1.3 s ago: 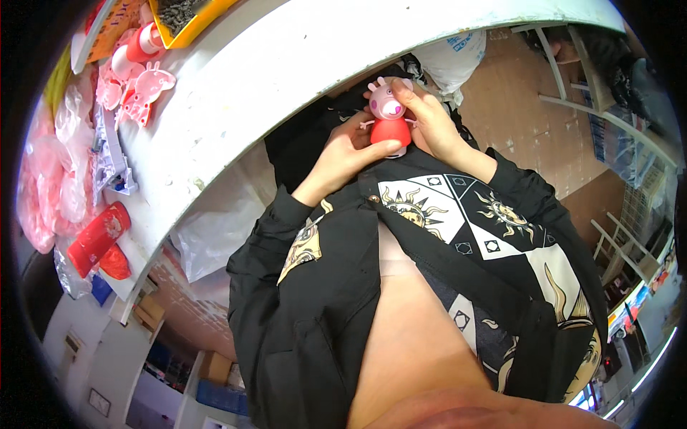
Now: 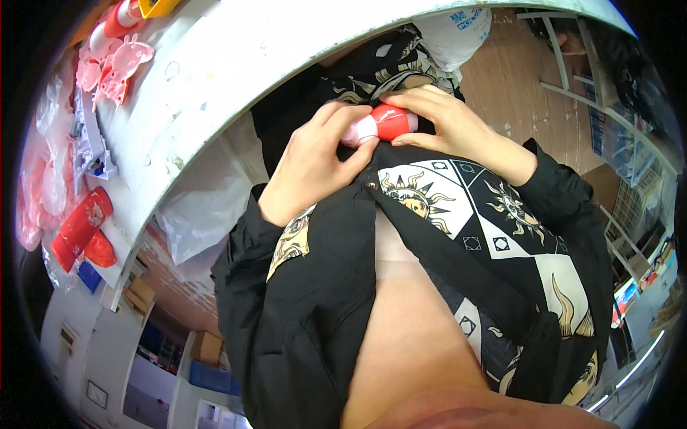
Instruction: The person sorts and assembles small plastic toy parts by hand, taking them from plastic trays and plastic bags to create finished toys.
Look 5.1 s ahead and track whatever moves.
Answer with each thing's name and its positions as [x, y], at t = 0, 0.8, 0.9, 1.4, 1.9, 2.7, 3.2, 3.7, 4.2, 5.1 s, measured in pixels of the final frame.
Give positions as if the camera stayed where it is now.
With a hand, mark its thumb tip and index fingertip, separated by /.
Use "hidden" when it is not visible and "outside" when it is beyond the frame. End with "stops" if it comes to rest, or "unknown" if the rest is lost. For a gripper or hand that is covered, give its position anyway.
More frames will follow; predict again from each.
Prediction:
pink and red pig toy: [378, 124] [387, 134] [386, 132] [385, 118] outside outside outside outside outside [360, 122]
left hand: [378, 144]/[365, 117] [385, 147]/[373, 131] [382, 146]/[371, 128] [366, 129]/[367, 108] outside outside outside outside outside [364, 149]/[350, 108]
right hand: [399, 144]/[387, 98] [396, 152]/[385, 116] [398, 150]/[386, 114] [405, 137]/[396, 105] [436, 16]/outside outside outside outside outside [377, 137]/[369, 112]

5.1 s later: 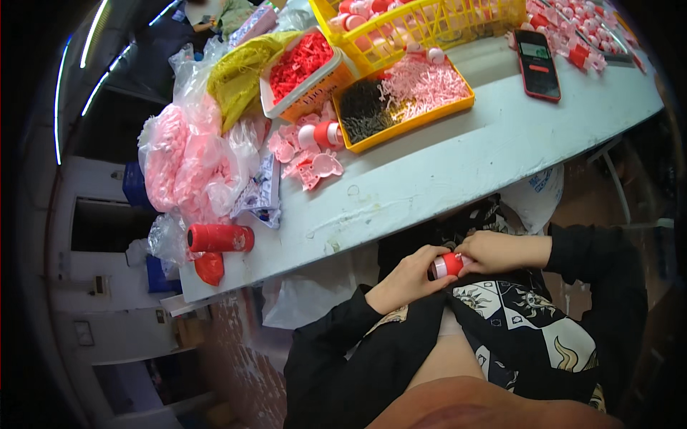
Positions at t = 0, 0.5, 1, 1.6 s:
pink and red pig toy: [454, 263] [458, 274] [453, 275] [325, 9]
left hand: [453, 279]/[450, 251] [455, 289]/[456, 263] [451, 288]/[451, 259] [355, 38]/[346, 10]
right hand: [463, 275]/[462, 258] [468, 286]/[471, 269] [465, 286]/[457, 264] [504, 160]/[479, 143]

